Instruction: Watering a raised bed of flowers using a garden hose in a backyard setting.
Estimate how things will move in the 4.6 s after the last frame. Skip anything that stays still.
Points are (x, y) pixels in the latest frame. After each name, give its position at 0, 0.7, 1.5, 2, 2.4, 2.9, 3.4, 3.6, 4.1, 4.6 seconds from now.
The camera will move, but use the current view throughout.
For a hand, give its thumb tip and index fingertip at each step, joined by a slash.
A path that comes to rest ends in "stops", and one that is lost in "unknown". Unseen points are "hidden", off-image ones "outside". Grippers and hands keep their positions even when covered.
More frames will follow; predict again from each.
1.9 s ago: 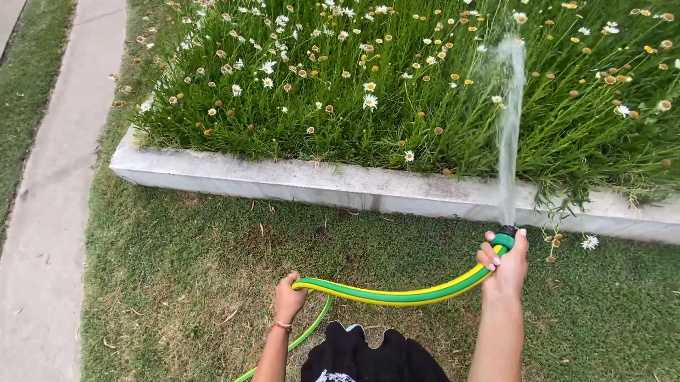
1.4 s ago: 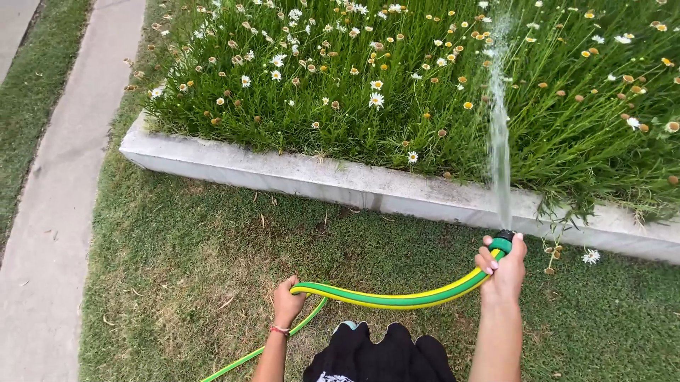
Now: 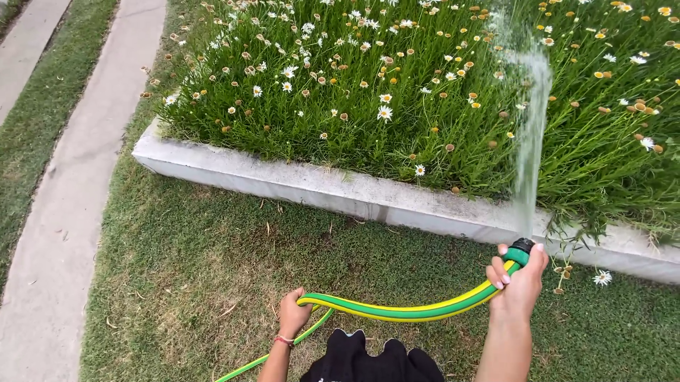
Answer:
green and yellow garden hose: (409, 314) (400, 307) (375, 298) (371, 307) (376, 309) (398, 308) (415, 316) (415, 314) (407, 314) (393, 309)
left hand: (310, 303)/(307, 306) (309, 295)/(308, 299) (290, 287)/(286, 288) (288, 285)/(285, 286) (296, 287)/(289, 288) (311, 289)/(306, 290) (320, 300)/(316, 302) (321, 301)/(319, 301) (316, 298)/(312, 300) (306, 294)/(302, 296)
right hand: (539, 246)/(527, 248) (528, 247)/(516, 248) (498, 256)/(487, 259) (503, 270)/(493, 267) (508, 272)/(499, 270) (540, 278)/(529, 273) (564, 277)/(551, 274) (555, 278)/(543, 280) (536, 287)/(529, 284) (519, 286)/(510, 284)

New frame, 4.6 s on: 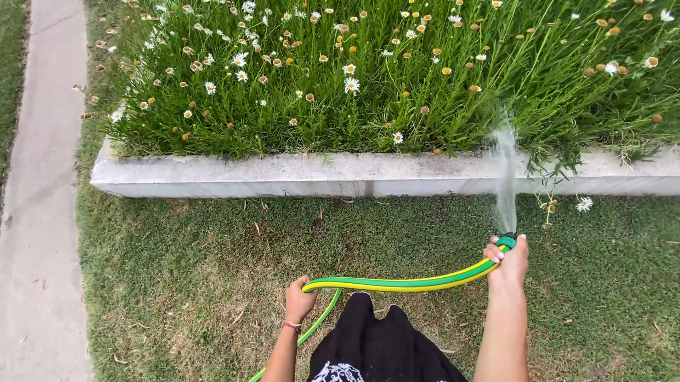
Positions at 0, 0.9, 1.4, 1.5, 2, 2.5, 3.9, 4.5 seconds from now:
green and yellow garden hose: (404, 284) (367, 285) (355, 292) (355, 290) (352, 287) (357, 289) (389, 294) (424, 307)
left hand: (314, 289)/(311, 292) (288, 283)/(284, 288) (278, 286)/(271, 292) (279, 286)/(273, 292) (276, 287)/(273, 291) (283, 288)/(279, 293) (309, 307)/(306, 309) (327, 315)/(324, 319)
right hand: (522, 235)/(512, 235) (474, 259)/(460, 258) (458, 246)/(446, 243) (454, 242)/(442, 238) (446, 245)/(435, 242) (442, 227)/(429, 226) (473, 219)/(456, 217) (527, 223)/(511, 223)

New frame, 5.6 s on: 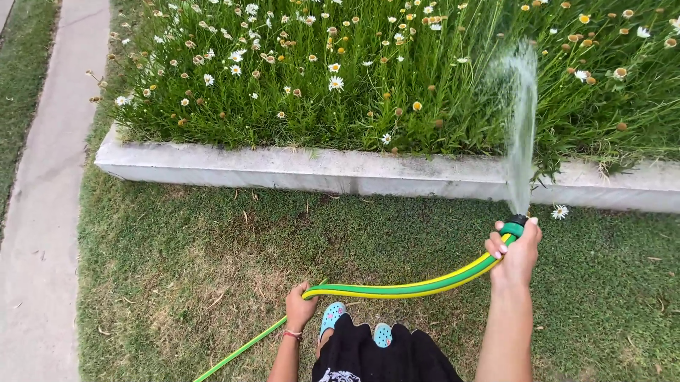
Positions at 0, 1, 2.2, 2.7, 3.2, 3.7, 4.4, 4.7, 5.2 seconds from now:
green and yellow garden hose: (409, 290) (391, 274) (320, 261) (317, 261) (331, 255) (355, 269) (383, 304) (399, 323) (408, 322)
left hand: (317, 292)/(313, 299) (302, 281)/(295, 286) (250, 257)/(243, 258) (249, 257)/(240, 260) (258, 257)/(251, 260) (274, 264)/(268, 266) (292, 298)/(287, 301) (302, 313)/(296, 318) (313, 318)/(306, 325)
right hand: (534, 219)/(521, 222) (508, 217)/(502, 219) (423, 209)/(414, 212) (420, 212)/(412, 213) (438, 212)/(429, 214) (476, 223)/(465, 225) (508, 246)/(495, 244) (527, 259)/(515, 259) (534, 266)/(521, 264)

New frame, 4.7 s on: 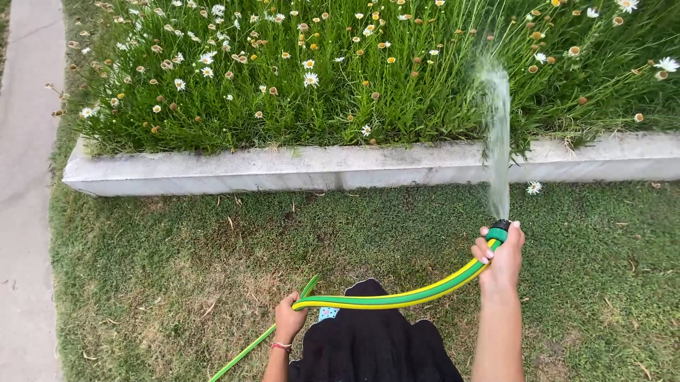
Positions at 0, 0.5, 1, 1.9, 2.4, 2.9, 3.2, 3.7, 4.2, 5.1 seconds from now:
green and yellow garden hose: (402, 300) (409, 299) (407, 301) (398, 300) (402, 297) (396, 292) (394, 290) (395, 284) (397, 281) (399, 291)
left hand: (303, 305)/(298, 310) (316, 309)/(309, 316) (310, 319)/(303, 325) (303, 319)/(300, 324) (300, 315)/(299, 319) (295, 314)/(294, 318) (296, 313)/(294, 316) (297, 307)/(294, 315) (293, 310)/(288, 321) (292, 319)/(288, 328)
right hand: (515, 223)/(504, 224) (522, 230)/(510, 230) (517, 223)/(505, 227) (500, 218)/(491, 220) (511, 210)/(500, 212) (504, 208)/(495, 212) (499, 203)/(484, 209) (500, 198)/(476, 208) (505, 198)/(480, 207) (511, 197)/(483, 207)

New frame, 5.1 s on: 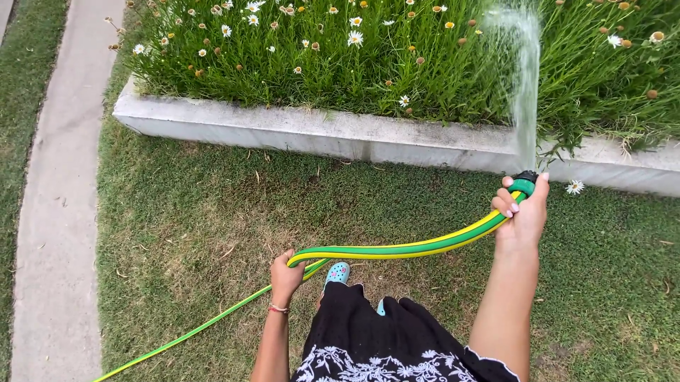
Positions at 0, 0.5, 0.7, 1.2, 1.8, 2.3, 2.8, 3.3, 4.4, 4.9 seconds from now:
green and yellow garden hose: (409, 250) (409, 249) (407, 245) (399, 223) (365, 169) (341, 152) (328, 153) (321, 153) (330, 154) (342, 154)
left hand: (302, 262)/(297, 269) (306, 259)/(300, 267) (308, 255)/(303, 263) (301, 234)/(297, 240) (281, 187)/(278, 193) (263, 172)/(258, 177) (252, 170)/(250, 169) (251, 168)/(245, 166) (258, 175)/(251, 179) (266, 178)/(260, 183)
right hand: (547, 171)/(514, 178) (548, 174)/(516, 182) (539, 177)/(510, 183) (526, 163)/(500, 169) (485, 109)/(461, 116) (451, 66)/(429, 79) (423, 84)/(411, 96) (425, 94)/(407, 102) (425, 75)/(406, 86) (447, 64)/(441, 76)

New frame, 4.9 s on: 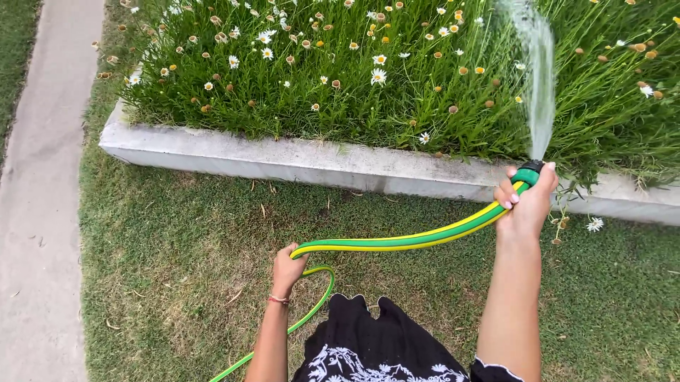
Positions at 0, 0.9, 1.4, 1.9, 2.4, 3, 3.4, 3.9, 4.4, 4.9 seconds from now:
green and yellow garden hose: (412, 242) (459, 282) (500, 313) (539, 346) (579, 375) (580, 356) (583, 335) (525, 290) (458, 256) (395, 246)
left hand: (309, 252)/(303, 259) (341, 268)/(340, 271) (362, 282)/(363, 285) (394, 307)/(394, 310) (418, 316)/(418, 322) (425, 303)/(422, 308) (417, 288)/(415, 292) (391, 256)/(389, 259) (349, 234)/(341, 240) (301, 237)/(294, 243)
right hand: (553, 162)/(542, 172) (637, 242)/(620, 241) outside outside outside outside outside outside (638, 241)/(628, 237) (540, 196)/(532, 194)

